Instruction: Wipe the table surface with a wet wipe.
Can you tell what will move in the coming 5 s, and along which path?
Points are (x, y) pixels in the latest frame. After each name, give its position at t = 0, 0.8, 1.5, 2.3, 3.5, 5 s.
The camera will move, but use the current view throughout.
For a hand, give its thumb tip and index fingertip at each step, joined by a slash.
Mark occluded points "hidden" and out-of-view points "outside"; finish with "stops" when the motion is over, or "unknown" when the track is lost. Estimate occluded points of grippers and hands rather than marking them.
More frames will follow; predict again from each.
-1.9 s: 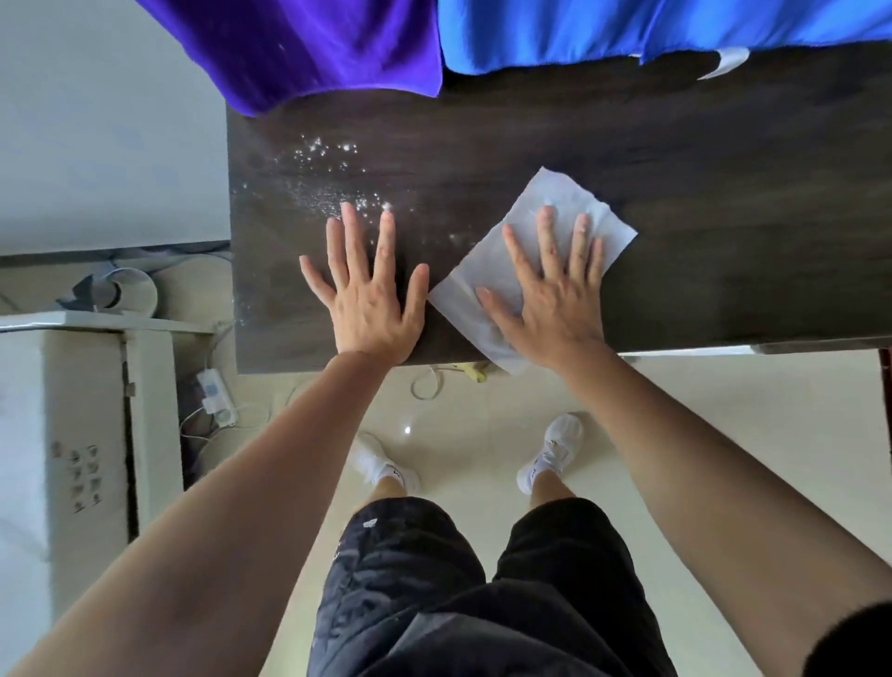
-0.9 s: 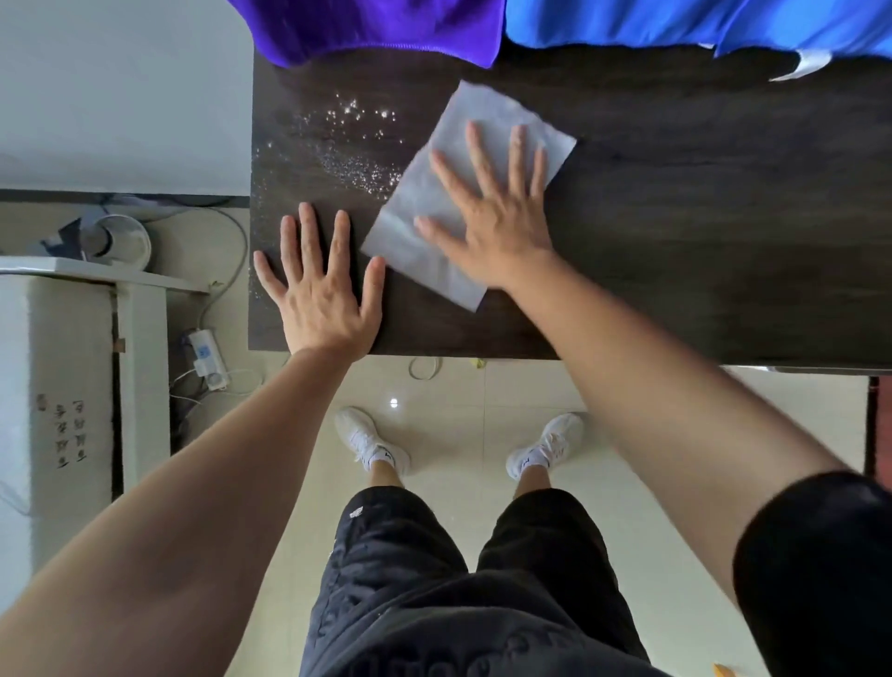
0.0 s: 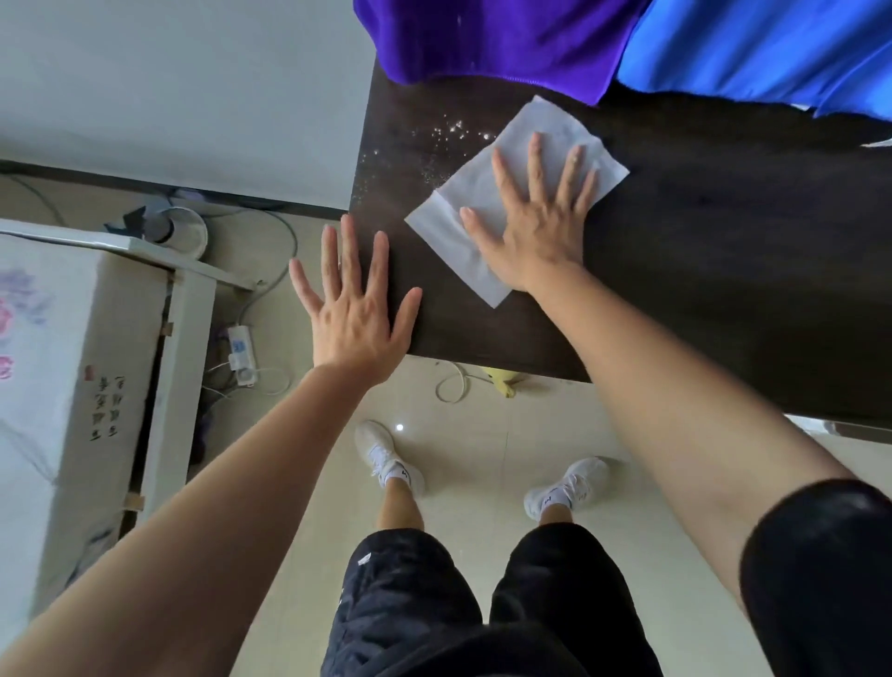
white wet wipe: (514, 198) (432, 156) (392, 145) (401, 177) (532, 270) (392, 268)
left hand: (413, 286)/(373, 236) (400, 294)/(359, 246) (402, 295)/(361, 248) (401, 295)/(361, 250) (348, 296)/(311, 264) (310, 268)/(258, 232)
right hand: (469, 207)/(508, 152) (395, 168)/(418, 106) (359, 151)/(371, 91) (370, 208)/(371, 153) (500, 292)/(517, 229) (354, 302)/(362, 237)

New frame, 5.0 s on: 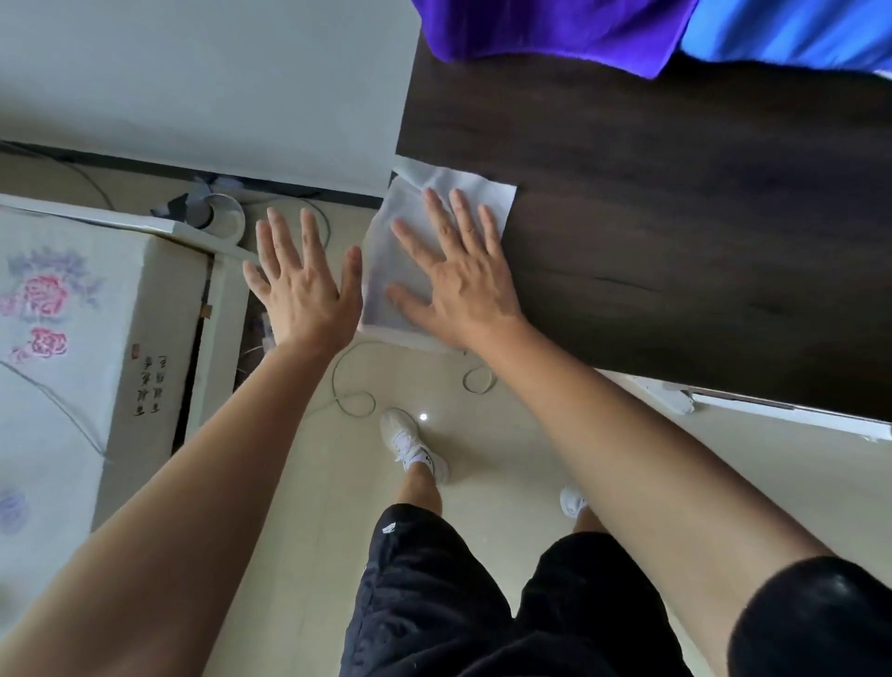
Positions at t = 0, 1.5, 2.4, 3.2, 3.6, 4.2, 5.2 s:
white wet wipe: (435, 251) outside outside outside outside outside outside
left hand: (352, 250)/(303, 212) outside outside outside outside outside outside
right hand: (395, 286)/(405, 220) outside outside outside outside outside outside

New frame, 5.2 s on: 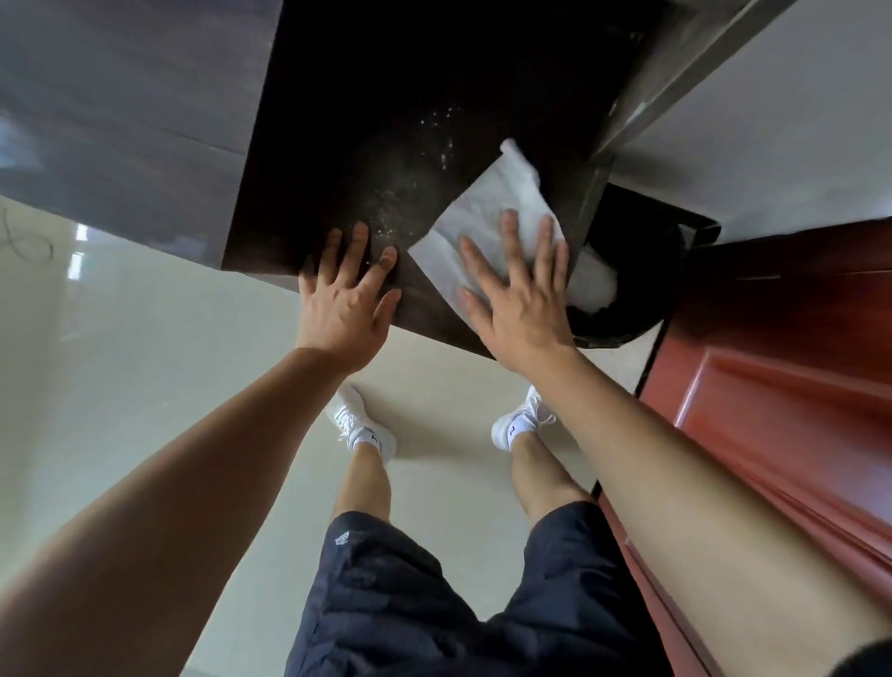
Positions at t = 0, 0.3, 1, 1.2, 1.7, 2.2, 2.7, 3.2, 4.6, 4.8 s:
white wet wipe: (491, 230) (473, 226) (486, 226) (407, 126) (477, 191) (460, 272) (356, 212) (510, 259) (475, 297) (473, 297)
left hand: (393, 290)/(383, 251) (388, 297)/(379, 264) (360, 311)/(364, 276) (361, 311)/(366, 274) (360, 310)/(365, 274) (360, 328)/(358, 289) (296, 334)/(284, 302) (318, 329)/(292, 284) (306, 342)/(291, 284) (302, 344)/(294, 285)
right hand: (465, 292)/(471, 239) (445, 283)/(455, 223) (467, 275)/(475, 218) (382, 174)/(389, 117) (473, 240)/(467, 192) (456, 328)/(447, 285) (320, 269)/(333, 209) (484, 304)/(505, 256) (465, 368)/(464, 309) (462, 381)/(461, 311)

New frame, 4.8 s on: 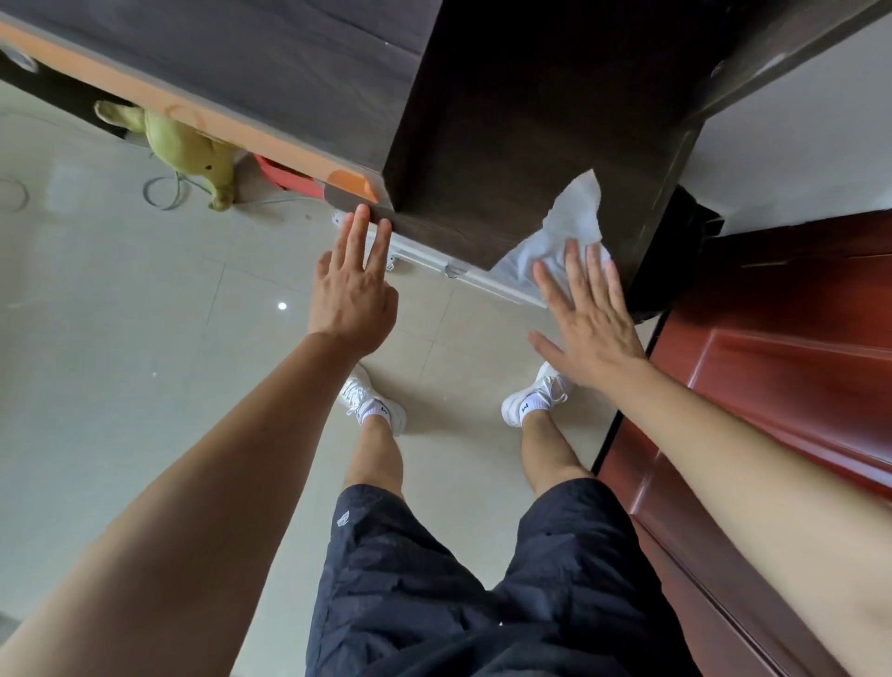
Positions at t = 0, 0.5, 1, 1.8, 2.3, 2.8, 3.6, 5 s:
white wet wipe: (557, 244) (498, 209) (598, 109) (585, 208) (609, 211) outside outside outside
left hand: (383, 283)/(381, 220) (374, 277)/(373, 221) (467, 253)/(469, 212) (477, 257)/(476, 211) (457, 197)/(482, 138) outside outside (483, 71)/outside
right hand: (535, 331)/(546, 258) (491, 274)/(479, 229) (566, 150)/(586, 101) (565, 232)/(574, 238) (652, 198)/(650, 208) unknown

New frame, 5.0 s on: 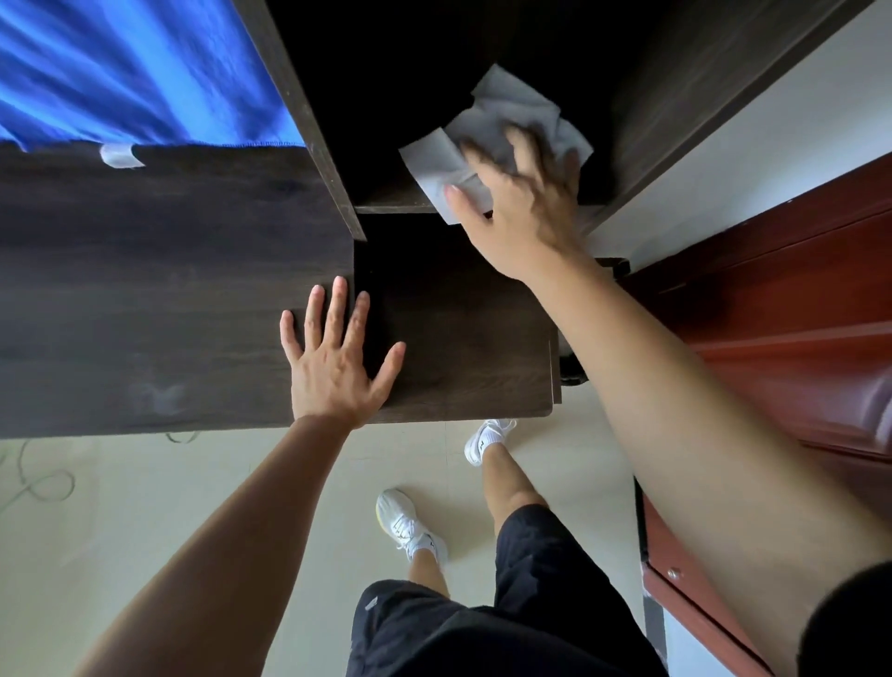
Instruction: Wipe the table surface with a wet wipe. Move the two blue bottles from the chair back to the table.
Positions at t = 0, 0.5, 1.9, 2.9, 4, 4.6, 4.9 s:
white wet wipe: (495, 142) (438, 136) (500, 169) (672, 305) (589, 325) (574, 350) (574, 350)
left hand: (394, 341)/(357, 295) (394, 341)/(356, 296) (393, 345)/(355, 298) (587, 401)/(573, 298) (564, 361)/(551, 310) outside unknown
right hand: (455, 188)/(469, 142) (394, 183)/(392, 134) (481, 216)/(474, 172) (727, 356)/(722, 322) (620, 331)/(620, 318) outside unknown

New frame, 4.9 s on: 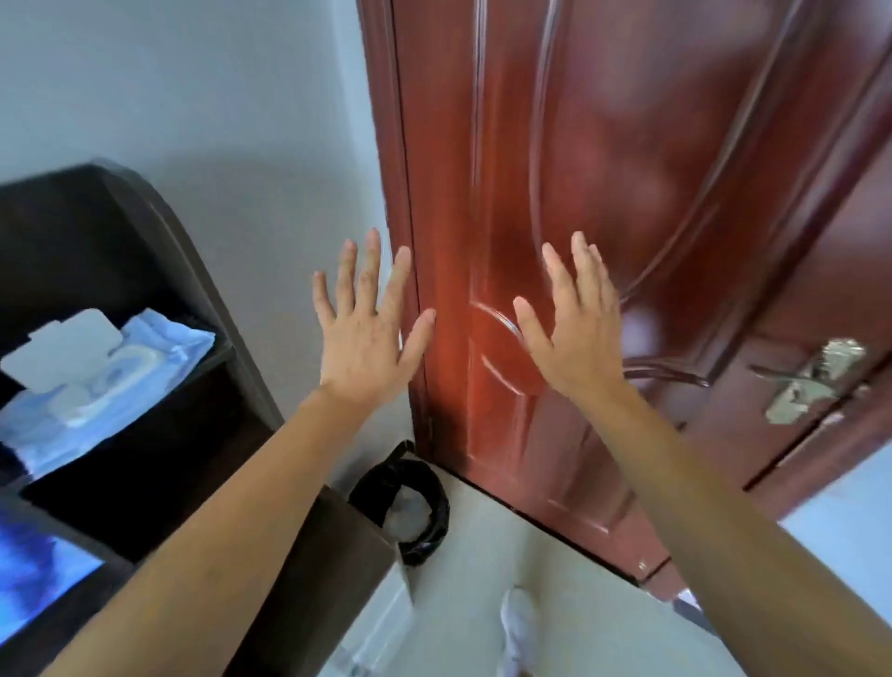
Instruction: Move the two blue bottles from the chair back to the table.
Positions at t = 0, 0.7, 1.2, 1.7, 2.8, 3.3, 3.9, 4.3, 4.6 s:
left hand: (426, 309)/(401, 249) outside outside outside outside outside unknown

